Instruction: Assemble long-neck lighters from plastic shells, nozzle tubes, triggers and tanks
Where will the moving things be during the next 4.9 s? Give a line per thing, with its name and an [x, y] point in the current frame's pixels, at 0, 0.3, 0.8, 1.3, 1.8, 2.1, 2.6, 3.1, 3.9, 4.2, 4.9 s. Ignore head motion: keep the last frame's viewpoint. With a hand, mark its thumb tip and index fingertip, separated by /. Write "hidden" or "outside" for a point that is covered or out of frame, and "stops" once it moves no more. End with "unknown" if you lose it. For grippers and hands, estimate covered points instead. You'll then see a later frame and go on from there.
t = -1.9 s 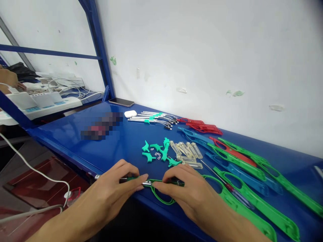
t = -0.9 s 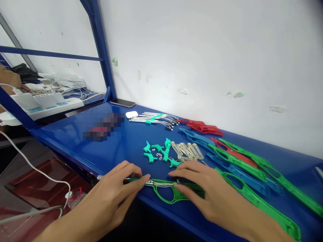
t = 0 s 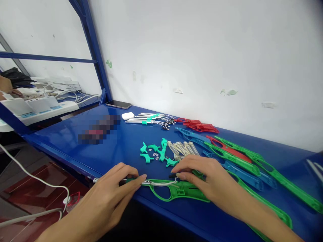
metal nozzle tube with wires: [134, 181] [134, 181] [134, 181] [134, 181] [134, 181] [134, 181] [130, 185] [139, 173] [142, 173] stops
teal plastic trigger: [144, 148] [144, 148] [144, 148] [144, 148] [144, 148] [144, 148] [144, 148] [144, 148] [143, 149] [142, 146] [166, 180]
left hand: [132, 184]/[149, 179] [132, 184]/[149, 178] [132, 184]/[149, 178] [133, 184]/[149, 178] [135, 186]/[149, 177] [135, 185]/[149, 177] [166, 183]/[169, 184] [169, 174]/[170, 180] [142, 150]/[150, 146] [142, 147]/[144, 144] [166, 188]/[176, 182]
right hand: [177, 173]/[172, 176] [176, 181]/[171, 179] [176, 176]/[171, 179] [176, 172]/[170, 176] [177, 174]/[168, 171] [177, 181]/[170, 179] [176, 182]/[169, 179] [179, 186]/[171, 182] [177, 190]/[172, 187] [179, 181]/[171, 178] [180, 178]/[170, 177]

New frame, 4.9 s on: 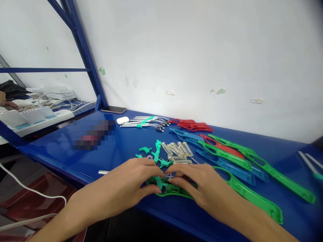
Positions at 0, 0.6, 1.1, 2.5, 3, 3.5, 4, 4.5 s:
teal plastic trigger: [158, 182] [161, 187] [162, 188] [162, 187] [161, 186] [160, 185] [161, 184] [164, 185]
left hand: [158, 190]/[168, 183] [157, 191]/[166, 188] [157, 190]/[172, 183] [157, 189]/[176, 180] [157, 189]/[173, 178] [155, 188]/[169, 180] [167, 189]/[171, 177] [161, 185]/[170, 184]
right hand: [171, 179]/[163, 178] [176, 185]/[166, 188] [176, 180]/[166, 182] [177, 179]/[167, 180] [177, 178]/[168, 180] [177, 181]/[169, 182] [176, 184]/[168, 184] [175, 187]/[164, 186]

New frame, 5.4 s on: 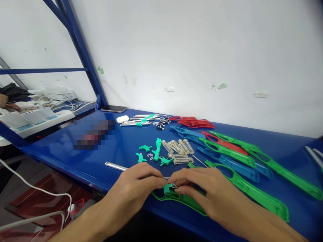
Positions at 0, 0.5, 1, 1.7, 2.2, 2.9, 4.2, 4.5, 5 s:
teal plastic trigger: [167, 190] [165, 185] [166, 186] [166, 186] [166, 184] stops
left hand: [153, 180]/[171, 184] [160, 177]/[164, 183] [155, 178]/[165, 183] [151, 178]/[165, 181] [153, 179]/[163, 184] [151, 179]/[165, 180] [157, 178]/[167, 178] stops
right hand: [176, 186]/[163, 188] [177, 192]/[162, 188] [178, 194]/[166, 192] [177, 190]/[168, 192] [170, 196]/[165, 184] [173, 189]/[163, 183] [173, 187]/[166, 183] [172, 188]/[166, 184] [173, 191]/[167, 185]

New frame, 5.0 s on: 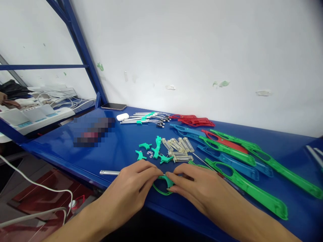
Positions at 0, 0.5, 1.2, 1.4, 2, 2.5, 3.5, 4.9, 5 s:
left hand: [156, 174]/[165, 176] [153, 176]/[167, 179] [156, 176]/[163, 179] [156, 176]/[162, 180] [152, 178]/[165, 182] [147, 178]/[165, 180] [140, 180]/[168, 172] [151, 177]/[154, 187] [149, 178]/[156, 183]

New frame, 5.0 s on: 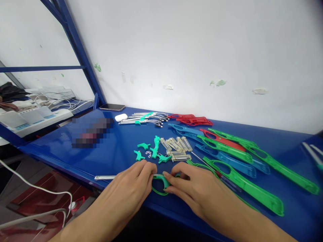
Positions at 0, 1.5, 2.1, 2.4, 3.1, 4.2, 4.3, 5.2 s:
metal nozzle tube with wires: [133, 177] [129, 184] [131, 183] [132, 180] stops
left hand: [147, 178]/[154, 183] [148, 166]/[152, 168] [137, 180]/[143, 181] [136, 175]/[144, 183] [156, 181]/[169, 175] [159, 181]/[166, 185] [160, 182]/[166, 185] [166, 182]/[166, 183]
right hand: [168, 189]/[164, 186] [168, 188]/[162, 183] [168, 188]/[161, 182] [168, 187]/[160, 180] [168, 188]/[164, 186] [176, 181]/[176, 187] [176, 181]/[177, 188] [181, 182]/[179, 191]

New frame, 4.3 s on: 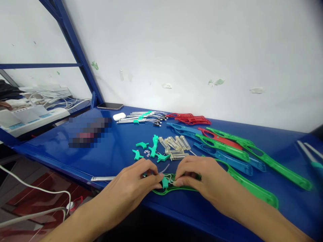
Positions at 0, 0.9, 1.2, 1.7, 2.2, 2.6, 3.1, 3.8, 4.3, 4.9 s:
left hand: [158, 181]/[164, 184] [165, 181]/[164, 182] [163, 179]/[161, 184] [166, 179]/[163, 184] [155, 180]/[169, 175] [150, 177]/[159, 174] [150, 176]/[159, 175] [134, 147]/[138, 144] [136, 153]/[143, 152] [146, 154]/[148, 155]
right hand: [175, 179]/[175, 187] [180, 181]/[177, 190] [182, 180]/[177, 187] [181, 182]/[177, 187] [178, 178]/[179, 184] [174, 171]/[170, 175] [174, 171]/[176, 176] [190, 146]/[186, 146] [182, 157]/[179, 154] [184, 156]/[182, 157]

